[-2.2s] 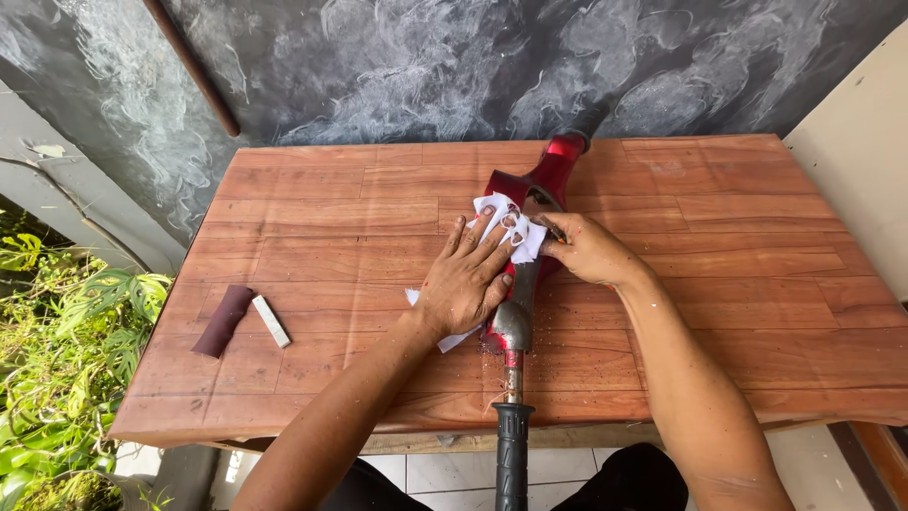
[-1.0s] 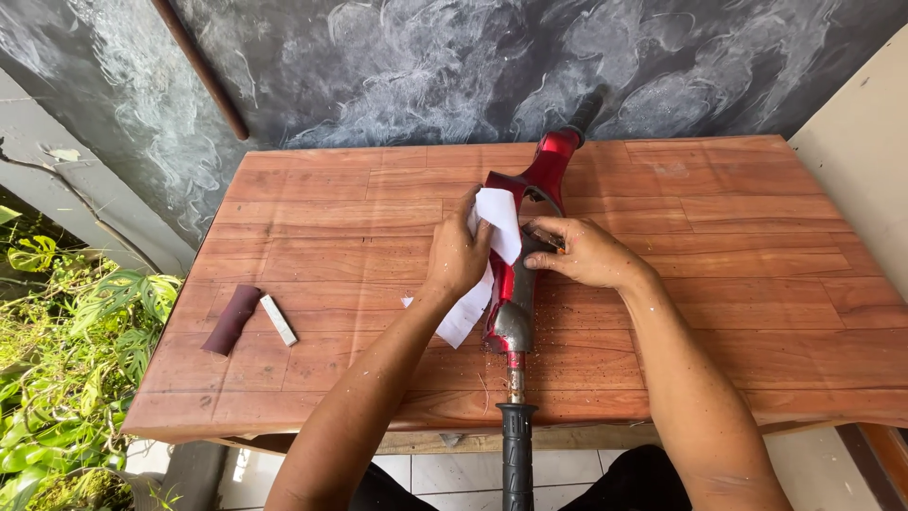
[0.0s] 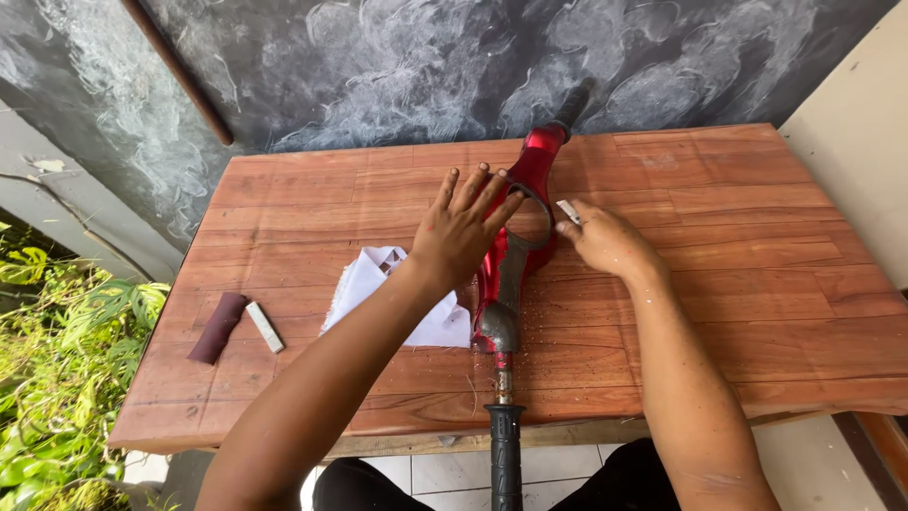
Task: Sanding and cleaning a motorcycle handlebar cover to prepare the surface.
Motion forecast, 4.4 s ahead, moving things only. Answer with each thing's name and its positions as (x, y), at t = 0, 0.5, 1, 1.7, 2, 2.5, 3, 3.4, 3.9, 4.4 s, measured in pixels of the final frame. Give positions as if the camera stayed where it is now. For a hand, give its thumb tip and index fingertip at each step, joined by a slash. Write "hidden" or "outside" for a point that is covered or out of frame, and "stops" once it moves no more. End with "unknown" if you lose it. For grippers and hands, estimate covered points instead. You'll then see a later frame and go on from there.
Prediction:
red motorcycle handlebar cover assembly with black grips: (511, 250) (510, 241) (493, 262) (437, 258) (441, 254) (438, 234) (433, 233) (433, 231) stops
orange utility knife: (570, 213) (546, 214) (510, 216) (512, 206) (580, 194) (615, 213) (656, 233) (652, 238) (655, 237) (653, 247)
left hand: (483, 239)/(519, 196) (459, 277)/(517, 204) (455, 297)/(480, 235) (475, 295)/(426, 244) (482, 293)/(422, 241) (469, 275)/(435, 221) (530, 276)/(532, 226) (533, 269)/(532, 220) (521, 255)/(535, 230) (514, 245)/(531, 227)
right hand: (558, 226)/(565, 206) (542, 220)/(548, 210) (528, 237)/(518, 211) (433, 228)/(423, 234) (478, 198)/(466, 182) (571, 223)/(562, 214) (561, 242)/(554, 236) (559, 246)/(554, 238) stops

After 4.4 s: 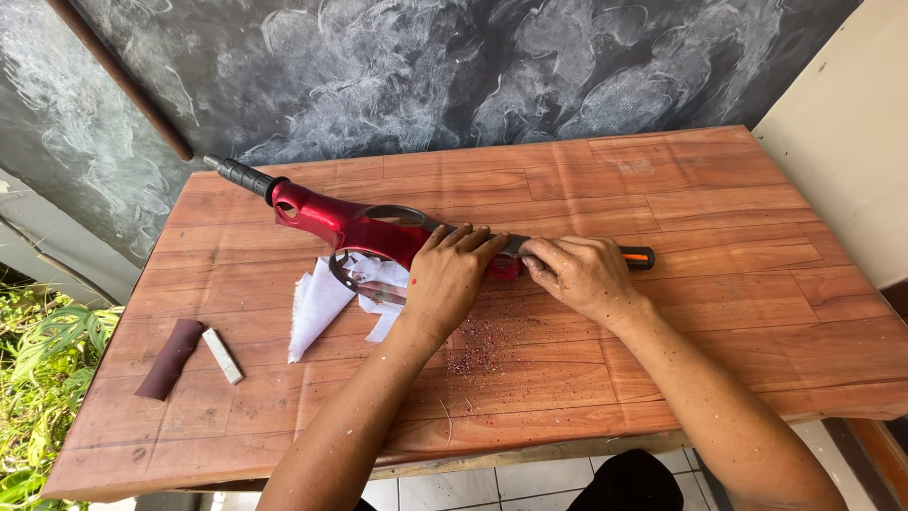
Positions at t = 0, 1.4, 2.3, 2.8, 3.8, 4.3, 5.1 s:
orange utility knife: (630, 257) (632, 270) (633, 259) (632, 270) (631, 280) (627, 284) (619, 246)
left hand: (487, 258)/(504, 238) (475, 259)/(494, 237) (483, 250)/(499, 219) (481, 251)/(498, 221) (509, 267)/(496, 220) (509, 269)/(495, 220) (496, 264)/(518, 228)

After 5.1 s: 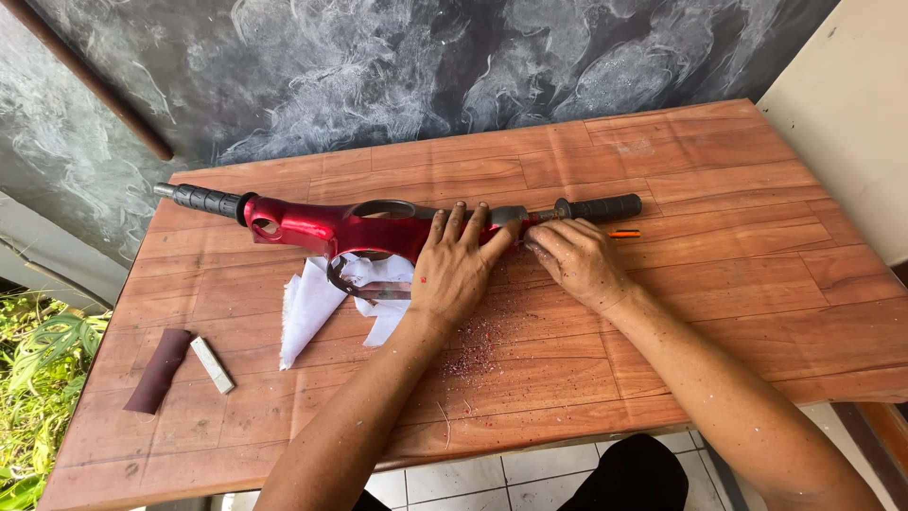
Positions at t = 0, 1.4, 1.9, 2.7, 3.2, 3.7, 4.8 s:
red motorcycle handlebar cover assembly with black grips: (392, 231) (390, 231) (390, 230) (386, 230) (386, 231) (367, 236) (366, 236)
orange utility knife: (619, 234) (621, 244) (621, 241) (625, 273) (628, 262) (600, 224) (600, 236)
left hand: (490, 257)/(512, 219) (489, 262)/(505, 251) (488, 264)/(506, 256) (474, 239)/(499, 220) (469, 240)/(486, 218) (460, 259)/(470, 245) (474, 258)/(466, 246)
right hand: (532, 244)/(526, 234) (528, 254)/(528, 245) (533, 251)/(528, 244) (529, 245)/(526, 244) (532, 246)/(527, 242) (510, 251)/(505, 246) (509, 264)/(500, 258)

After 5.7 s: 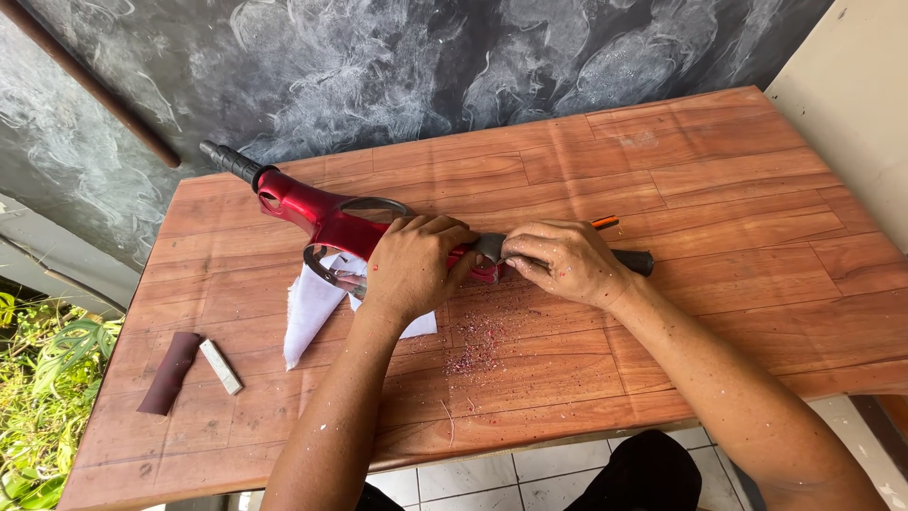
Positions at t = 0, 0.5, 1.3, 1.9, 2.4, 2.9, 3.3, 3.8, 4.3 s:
orange utility knife: (599, 224) (607, 236) (609, 243) (610, 250) (612, 268) (608, 269) (609, 266) (581, 216) (558, 214)
left hand: (477, 254)/(470, 241) (480, 257)/(471, 240) (480, 257)/(472, 241) (480, 258)/(471, 242) (479, 259)/(470, 242) (479, 258)/(470, 241) (479, 260)/(472, 241) (474, 295)/(475, 247) (483, 272)/(482, 252)
right hand: (514, 256)/(507, 254) (510, 260)/(504, 255) (511, 269)/(508, 264) (508, 271)/(507, 265) (509, 280)/(512, 274) (508, 284)/(512, 279) (508, 286)/(510, 281) (510, 262)/(502, 261) (491, 269)/(487, 266)

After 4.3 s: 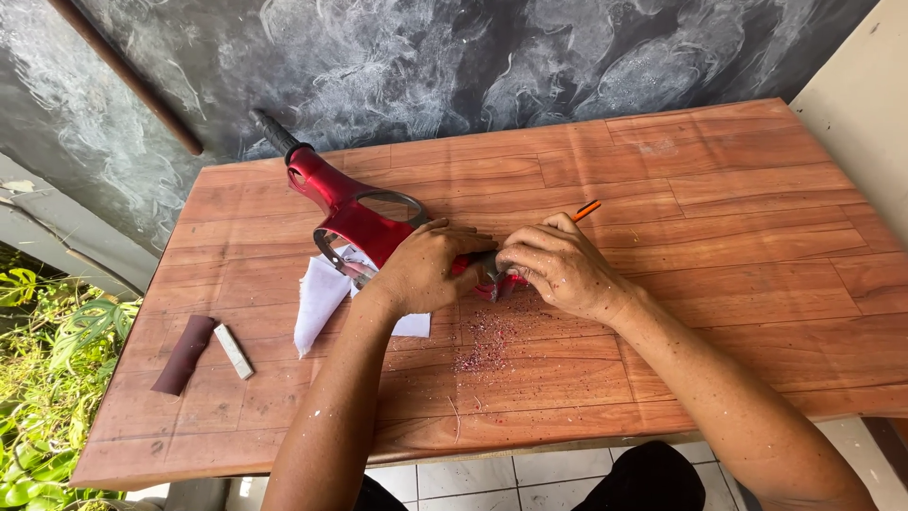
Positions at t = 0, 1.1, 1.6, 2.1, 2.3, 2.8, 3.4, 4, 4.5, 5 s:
orange utility knife: (579, 214) (587, 223) (584, 211) (586, 215) (586, 217) (600, 237) (600, 250) (602, 258) (598, 261) (614, 232)
left hand: (501, 269)/(501, 249) (495, 280)/(489, 252) (496, 285)/(490, 248) (495, 280)/(491, 250) (492, 281)/(491, 252) (495, 281)/(494, 252) (491, 291)/(491, 251) (492, 294)/(490, 251) (488, 296)/(490, 250) (498, 296)/(496, 250)
right hand: (509, 266)/(506, 264) (512, 279)/(511, 272) (514, 276)/(508, 273) (511, 276)/(510, 273) (511, 274)/(509, 271) (515, 277)/(511, 274) (512, 288)/(512, 288) (514, 294)/(515, 300) (509, 299)/(512, 304) (533, 269)/(522, 260)

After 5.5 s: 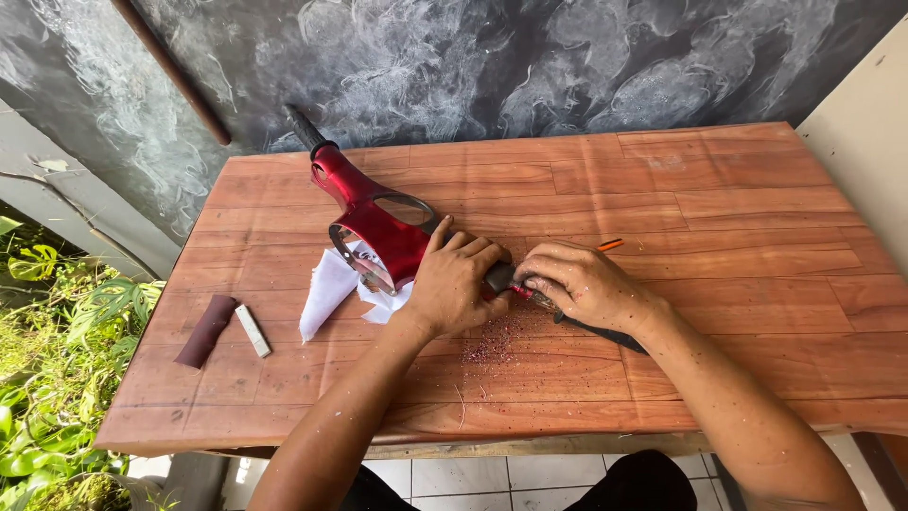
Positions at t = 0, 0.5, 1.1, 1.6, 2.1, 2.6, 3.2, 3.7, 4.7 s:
red motorcycle handlebar cover assembly with black grips: (396, 231) (381, 246) stops
orange utility knife: (604, 247) (554, 227) (566, 224) (575, 239) (572, 233) (572, 229) (580, 241) (598, 244) (578, 245)
left hand: (506, 298)/(501, 264) (483, 326)/(480, 286) (484, 310)/(488, 282) (482, 304)/(487, 283) stops
right hand: (529, 279)/(517, 279) (497, 295)/(492, 293) (500, 292)/(495, 297) (501, 291)/(496, 297) (504, 290)/(501, 298) (504, 295)/(503, 300) (506, 300)/(502, 304) (522, 306)/(521, 299) (510, 299)/(502, 293)

